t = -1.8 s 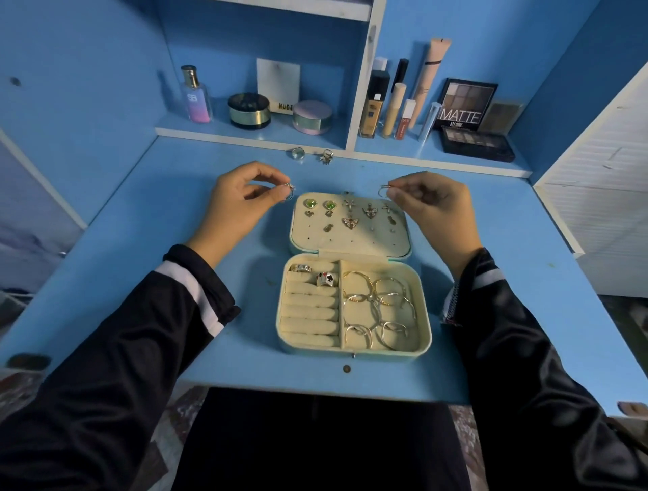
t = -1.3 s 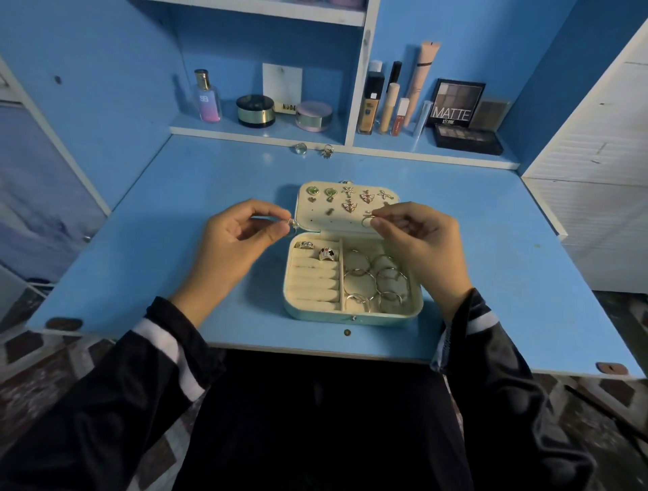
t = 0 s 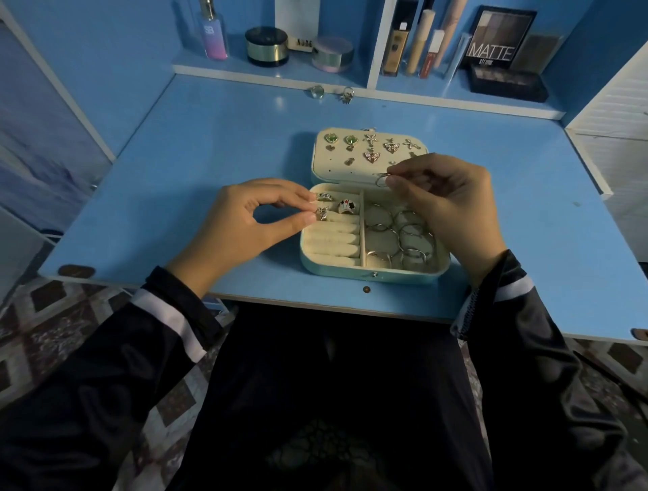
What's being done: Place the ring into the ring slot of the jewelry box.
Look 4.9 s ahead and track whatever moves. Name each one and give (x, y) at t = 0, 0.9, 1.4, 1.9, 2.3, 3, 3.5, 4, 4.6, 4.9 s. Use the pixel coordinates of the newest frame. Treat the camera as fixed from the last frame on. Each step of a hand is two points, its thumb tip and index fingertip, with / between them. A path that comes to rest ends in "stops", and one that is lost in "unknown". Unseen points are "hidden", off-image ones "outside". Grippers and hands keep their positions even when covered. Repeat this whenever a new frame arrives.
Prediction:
thin silver ring: (383, 179) (344, 229) stops
silver ring with round black face: (316, 91) (316, 91) (316, 91) (316, 91) (316, 91) (316, 91) (322, 91) (326, 99) stops
wide ornate silver ring: (346, 95) (346, 95) (346, 95) (346, 95) (346, 95) (346, 95) (350, 93) (355, 97) (361, 100) (361, 101)
left hand: (312, 218)/(315, 206) (307, 195)/(317, 179) (306, 197)/(317, 178) (308, 197)/(317, 178) (305, 164)/(317, 142) (309, 98)/(310, 88) (319, 96)/(319, 90) (319, 101)/(319, 100) (326, 102)/(328, 91) (327, 105)/(329, 93)
right hand: (388, 180)/(391, 170) (352, 227)/(349, 224) (354, 230)/(347, 225) (350, 229)/(343, 226) (380, 186)/(373, 178) (367, 101)/(357, 87) (361, 98)/(355, 90) (358, 96)/(357, 91) (368, 103)/(362, 101) (370, 108)/(365, 103)

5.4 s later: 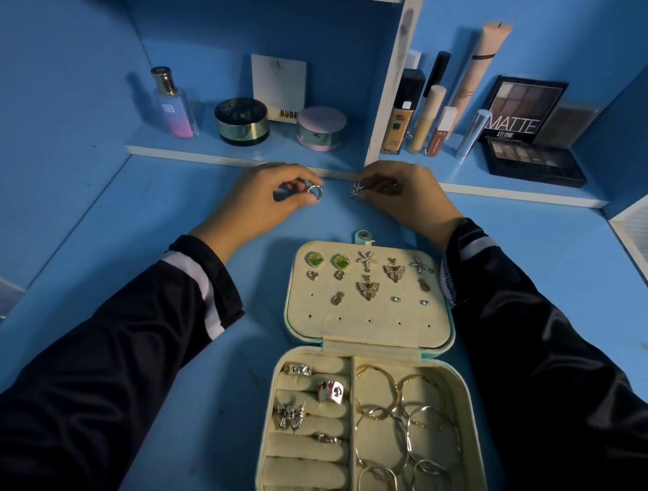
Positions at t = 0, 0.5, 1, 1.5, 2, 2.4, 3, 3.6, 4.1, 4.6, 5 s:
silver ring with round black face: (314, 191) (316, 194) (317, 191) (311, 203) (292, 272) (285, 377) (294, 406) (294, 414) stops
wide ornate silver ring: (356, 189) (362, 193) (372, 191) (393, 192) (399, 243) (381, 307) (367, 323) (368, 321) (369, 319) (367, 318) (363, 319)
left hand: (310, 198)/(318, 183) (308, 195)/(315, 185) (309, 197)/(313, 186) (305, 213)/(314, 199) (287, 287)/(287, 273) (272, 420)/(278, 405) (280, 446)/(294, 418) (277, 457)/(292, 437) (279, 468)/(291, 444) (286, 481)/(297, 456) (288, 479)/(299, 459)
right hand: (361, 195)/(356, 182) (368, 202)/(362, 183) (373, 204)/(372, 187) (398, 208)/(399, 188) (410, 268)/(412, 242) (395, 351)/(393, 321) (374, 376)/(373, 342) (376, 377)/(374, 341) (373, 378)/(373, 342) (371, 381)/(370, 346) (368, 389)/(368, 350)

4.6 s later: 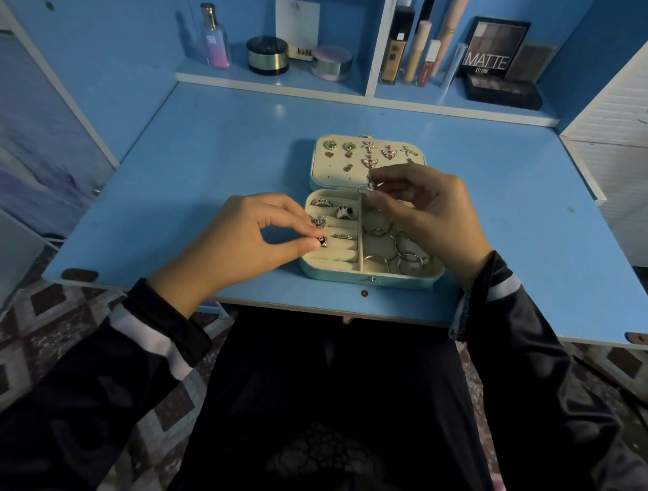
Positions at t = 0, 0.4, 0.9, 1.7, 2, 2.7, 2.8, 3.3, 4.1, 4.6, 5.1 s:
mint green jewelry box: (372, 220) (372, 220) (372, 220) (372, 220) (372, 220) (372, 220) (372, 220) (367, 227) (373, 199) (378, 161) (378, 154)
wide ornate silver ring: (369, 186) (366, 188) (346, 236) (342, 255) stops
left hand: (319, 243)/(326, 232) (320, 246)/(326, 237) (312, 201)/(321, 182) (313, 198)/(319, 172) (312, 199)/(318, 172) (307, 192)/(316, 168) (307, 185)/(315, 160) (319, 154)/(312, 133) (325, 119)/(326, 87) (335, 81)/(331, 47) (337, 67)/(335, 42)
right hand: (372, 197)/(372, 175) (370, 200)/(370, 176) (357, 244)/(348, 221) (346, 257)/(341, 242) (348, 256)/(340, 242) (377, 219)/(369, 206) (399, 191)/(394, 178) (419, 160)/(422, 142) (431, 137)/(435, 107) (435, 99)/(442, 65) (438, 85)/(437, 62)

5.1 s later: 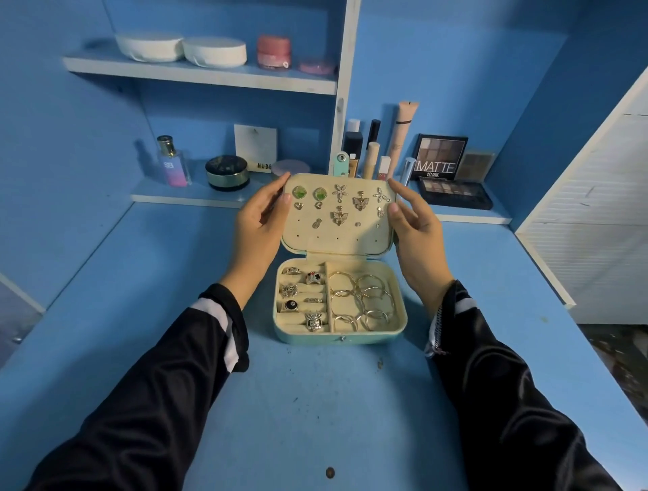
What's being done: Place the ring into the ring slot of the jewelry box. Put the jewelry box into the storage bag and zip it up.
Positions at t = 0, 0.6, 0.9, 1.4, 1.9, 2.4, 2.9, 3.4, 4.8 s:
mint green jewelry box: (339, 272) (340, 283) (341, 299) (340, 315) (340, 312) (341, 267) (342, 260) stops
left hand: (289, 196)/(286, 174) (283, 199)/(284, 178) (282, 241)/(284, 214) (287, 299)/(290, 278) (299, 339)/(293, 293) (302, 281)/(304, 243) (303, 276)/(298, 244) (302, 271)/(296, 241) (302, 264)/(298, 254)
right hand: (390, 206)/(387, 185) (407, 206)/(404, 182) (411, 247)/(410, 213) (400, 308)/(404, 264) (398, 325)/(396, 282) (394, 281)/(390, 246) (383, 285)/(381, 247) (380, 278)/(382, 245) (340, 280)/(341, 245)

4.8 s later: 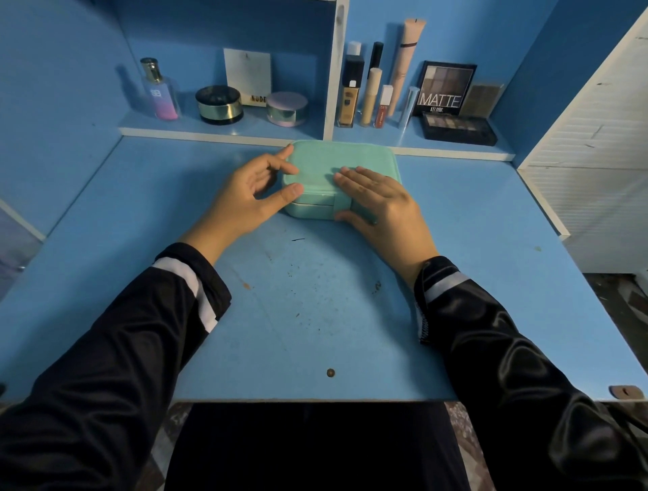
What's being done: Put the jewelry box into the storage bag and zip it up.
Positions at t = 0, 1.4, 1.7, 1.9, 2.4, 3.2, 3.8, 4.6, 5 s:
mint green jewelry box: (339, 179) (350, 180) (361, 179) (390, 177) (483, 168) (499, 162) (514, 143) stops
left hand: (301, 193)/(296, 182) (305, 171)/(297, 147) (312, 169)/(304, 146) (342, 169)/(330, 145) (438, 163)/(419, 140) (437, 153)/(426, 131) outside unknown
right hand: (339, 209)/(340, 173) (366, 192)/(387, 159) (376, 189)/(388, 160) (407, 179)/(411, 158) (491, 167)/(492, 152) (512, 157)/(523, 143) outside outside outside

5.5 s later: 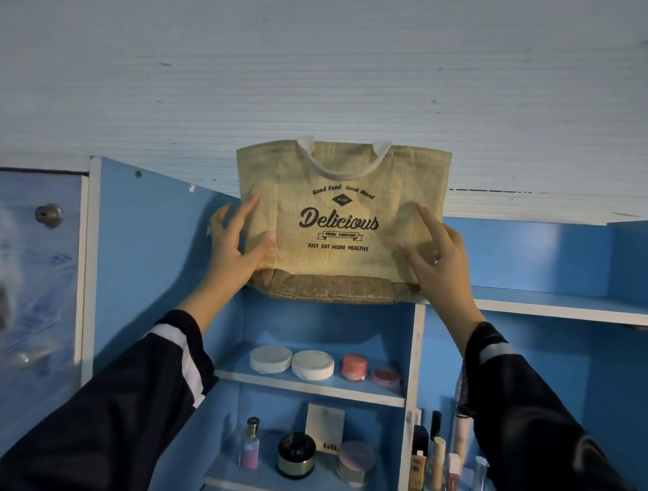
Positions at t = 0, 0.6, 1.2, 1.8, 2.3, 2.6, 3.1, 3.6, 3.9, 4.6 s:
beige zippered tote bag: (340, 221) (343, 226) (374, 283) outside outside outside outside outside outside outside
left hand: (274, 233)/(258, 191) (273, 220)/(243, 170) (267, 277)/(226, 203) outside/(242, 436) outside outside (235, 484)/(232, 429) outside/(221, 468) outside outside
right hand: (401, 240)/(420, 202) (418, 221)/(442, 173) (471, 280)/(537, 208) outside/(515, 460) outside outside outside/(497, 470) outside outside outside

